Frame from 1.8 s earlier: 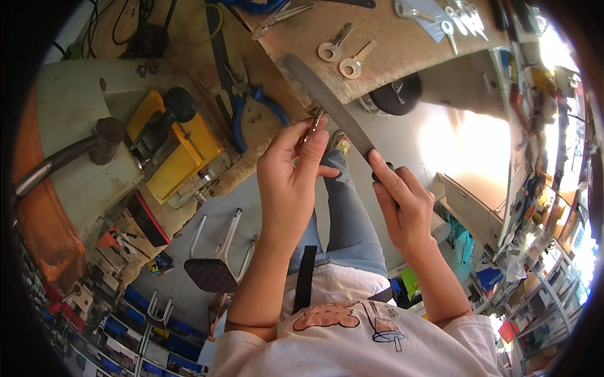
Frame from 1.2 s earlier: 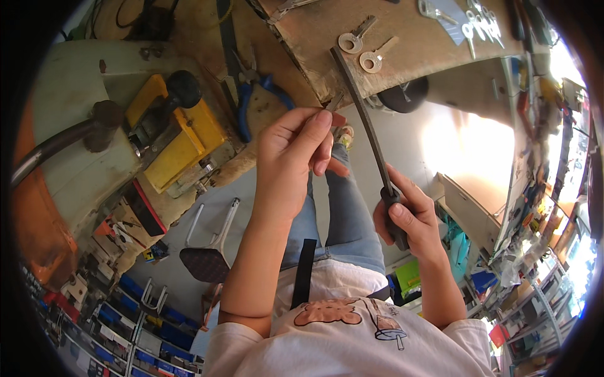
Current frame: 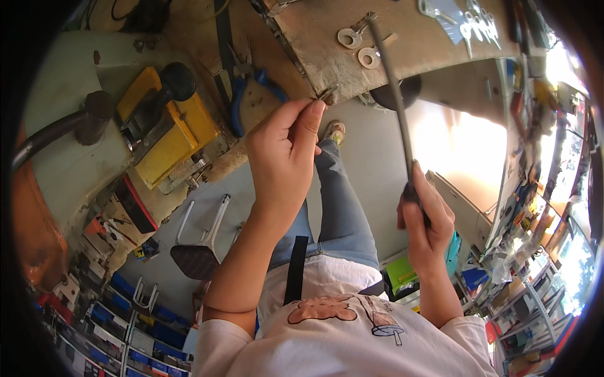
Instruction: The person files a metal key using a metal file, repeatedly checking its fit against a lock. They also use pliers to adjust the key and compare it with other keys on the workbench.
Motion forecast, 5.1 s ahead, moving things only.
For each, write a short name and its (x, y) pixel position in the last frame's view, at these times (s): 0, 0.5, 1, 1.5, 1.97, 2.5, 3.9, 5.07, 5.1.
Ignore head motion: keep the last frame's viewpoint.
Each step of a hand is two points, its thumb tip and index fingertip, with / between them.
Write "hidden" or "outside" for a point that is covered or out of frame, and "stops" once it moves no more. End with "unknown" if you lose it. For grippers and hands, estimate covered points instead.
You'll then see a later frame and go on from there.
flat metal file with black handle: (403, 123) (372, 129) (360, 116) (426, 163) (437, 164) (401, 159) (357, 121) (374, 119) (387, 107)
round-headed metal key: (323, 98) (322, 101) (329, 98) (327, 104) (333, 6) stops
round-headed metal key: (356, 32) (356, 32) (356, 32) (356, 32) (356, 32) (320, 74) (318, 90) (327, 96) (328, 95)
left hand: (317, 102)/(321, 119) (318, 103)/(323, 111) (327, 100)/(335, 125) (319, 92)/(323, 107) (338, 36)/(338, 10) (317, 111)/(317, 72) (316, 91)/(322, 111) (328, 107)/(304, 111) (327, 107)/(305, 113)
right hand: (393, 202)/(396, 165) (381, 196)/(376, 159) (389, 187)/(375, 152) (423, 224)/(421, 190) (437, 222)/(438, 191) (411, 224)/(413, 192) (378, 183)/(379, 147) (388, 188)/(398, 150) (390, 191)/(402, 153)

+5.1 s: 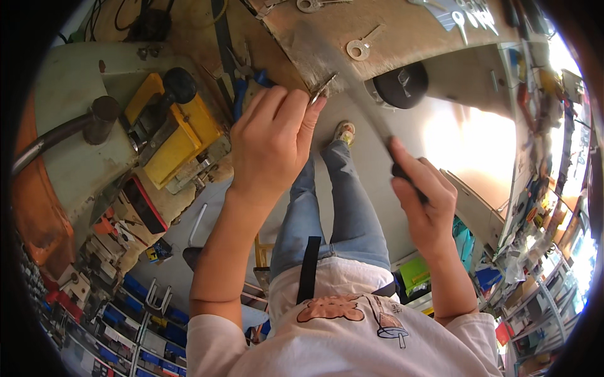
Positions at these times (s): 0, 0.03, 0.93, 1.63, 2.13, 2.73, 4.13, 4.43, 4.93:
flat metal file with black handle: (372, 111) (384, 99) (336, 80) (366, 77) (354, 128) (367, 142) (415, 96) (416, 107) (384, 120)
round-headed metal key: (322, 90) (323, 90) (315, 89) (324, 91) (321, 91) (328, 93) (388, 81) (368, 77) (335, 76)
left hand: (324, 101)/(301, 107) (323, 102)/(301, 109) (320, 93)/(318, 119) (324, 99)/(328, 127) (319, 93)/(333, 130) (323, 93)/(326, 134) (381, 78)/(374, 80) (365, 77)/(353, 79) (334, 78)/(347, 99)
right hand: (390, 181)/(397, 142) (392, 185)/(401, 144) (369, 160)/(363, 122) (384, 156)/(388, 118) (381, 194)/(374, 159) (385, 207)/(380, 172) (431, 146)/(426, 114) (425, 157)/(422, 124) (400, 176)/(394, 143)

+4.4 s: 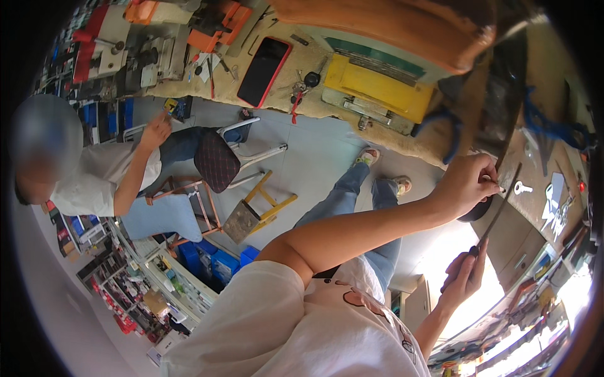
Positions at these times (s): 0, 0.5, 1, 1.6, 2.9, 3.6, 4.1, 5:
flat metal file with black handle: (492, 226) (473, 214) (478, 199) (475, 210) (476, 209) (481, 212) (469, 211) (480, 216)
round-headed metal key: (499, 191) (485, 172) (486, 174) (483, 190) (532, 163) stops
round-headed brass-toned key: (523, 188) (523, 188) (523, 188) (523, 188) (498, 172) (492, 181) (487, 183) (499, 180)
left hand: (498, 190)/(493, 184) (487, 173)/(478, 187) (489, 174)/(479, 187) (488, 181)/(481, 189) (491, 166)/(481, 171) (486, 182)/(474, 182) (480, 183)/(476, 177) (492, 170)/(486, 189)
right hand: (472, 254)/(483, 237) (455, 251)/(466, 231) (462, 245)/(469, 224) (460, 252)/(471, 233) (449, 246)/(473, 232) (457, 243)/(481, 228) (443, 248)/(466, 234) (457, 245)/(479, 230)

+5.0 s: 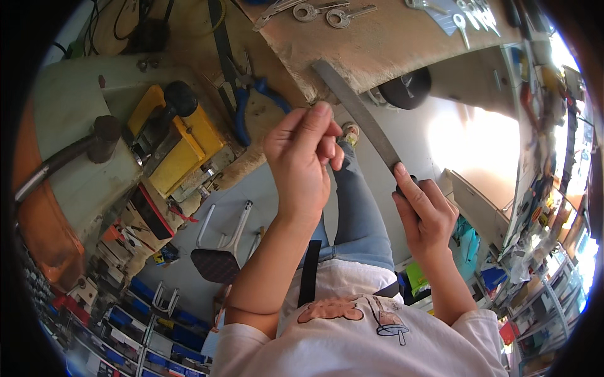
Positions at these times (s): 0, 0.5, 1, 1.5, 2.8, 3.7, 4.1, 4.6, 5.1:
flat metal file with black handle: (377, 138) (371, 128) (372, 147) (376, 150) (372, 141) (384, 138) (371, 135) (365, 146) (554, 185)
round-headed brass-toned key: (322, 102) (326, 108) (325, 100) (323, 94) (327, 93) (326, 104) (334, 105) (330, 116) (298, 104)
left hand: (312, 96)/(332, 122) (316, 98)/(335, 123) (316, 101)/(322, 135) (320, 95)/(322, 134) (325, 97)/(328, 134) (326, 112)/(335, 130) (330, 114)/(336, 135) (325, 119)/(330, 143) (301, 116)/(313, 123)
right hand: (389, 188)/(387, 158) (390, 190)/(390, 159) (399, 205)/(386, 172) (400, 216)/(392, 182) (394, 202)/(381, 161) (401, 197)/(387, 163) (394, 194)/(381, 159) (386, 198)/(375, 165) (530, 210)/(549, 185)

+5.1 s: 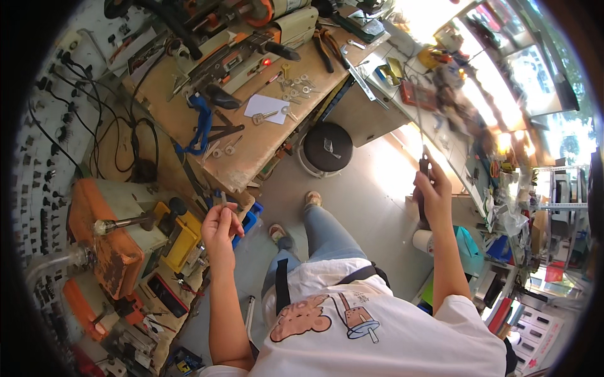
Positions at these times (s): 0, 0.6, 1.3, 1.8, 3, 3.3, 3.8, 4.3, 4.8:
flat metal file with black handle: (422, 141) (241, 184) (293, 173) (301, 193) (286, 194) (267, 195) (262, 196) (256, 200) (244, 186)
round-headed brass-toned key: (224, 201) (266, 214) (237, 196) (236, 196) (241, 195) (238, 197) (242, 194) stops
left hand: (226, 206)/(234, 207) (257, 218)/(268, 216) (237, 202)/(231, 204) (234, 205)/(227, 203) (236, 206)/(228, 199) (234, 201)/(231, 206) (236, 206)/(234, 209) stops
right hand: (413, 175)/(419, 145) (268, 210)/(266, 199) (293, 204)/(294, 189) (310, 234)/(307, 200) (299, 227)/(290, 204) (289, 224)/(273, 201) (284, 225)/(267, 202) (275, 222)/(256, 199) (266, 212)/(247, 189)

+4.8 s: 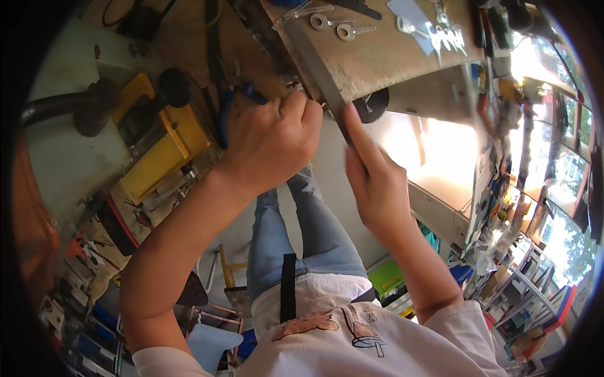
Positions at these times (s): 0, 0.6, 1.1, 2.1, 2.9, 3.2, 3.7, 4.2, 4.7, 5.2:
flat metal file with black handle: (334, 99) (356, 135) (349, 126) (331, 106) (308, 76) (312, 80) (309, 79) (360, 127) (319, 93) (486, 137)
round-headed brass-toned key: (323, 105) (325, 106) (324, 102) (322, 112) hidden hidden hidden (322, 95) (315, 107) (299, 58)
left hand: (299, 122)/(298, 123) (302, 127)/(299, 125) (308, 114)/(298, 119) (309, 127)/(305, 121) (300, 121)/(301, 116) (307, 130)/(303, 123) (308, 128)/(302, 121) (300, 117)/(298, 115) (303, 130)/(296, 127) (299, 71)/(288, 81)
right hand: (345, 154)/(344, 107) (352, 169)/(356, 127) (363, 183)/(367, 142) (350, 157)/(345, 115) (339, 131)/(326, 85) (340, 139)/(334, 93) (332, 134)/(327, 86) (377, 175)/(376, 139) (348, 156)/(346, 112) (461, 178)/(479, 149)

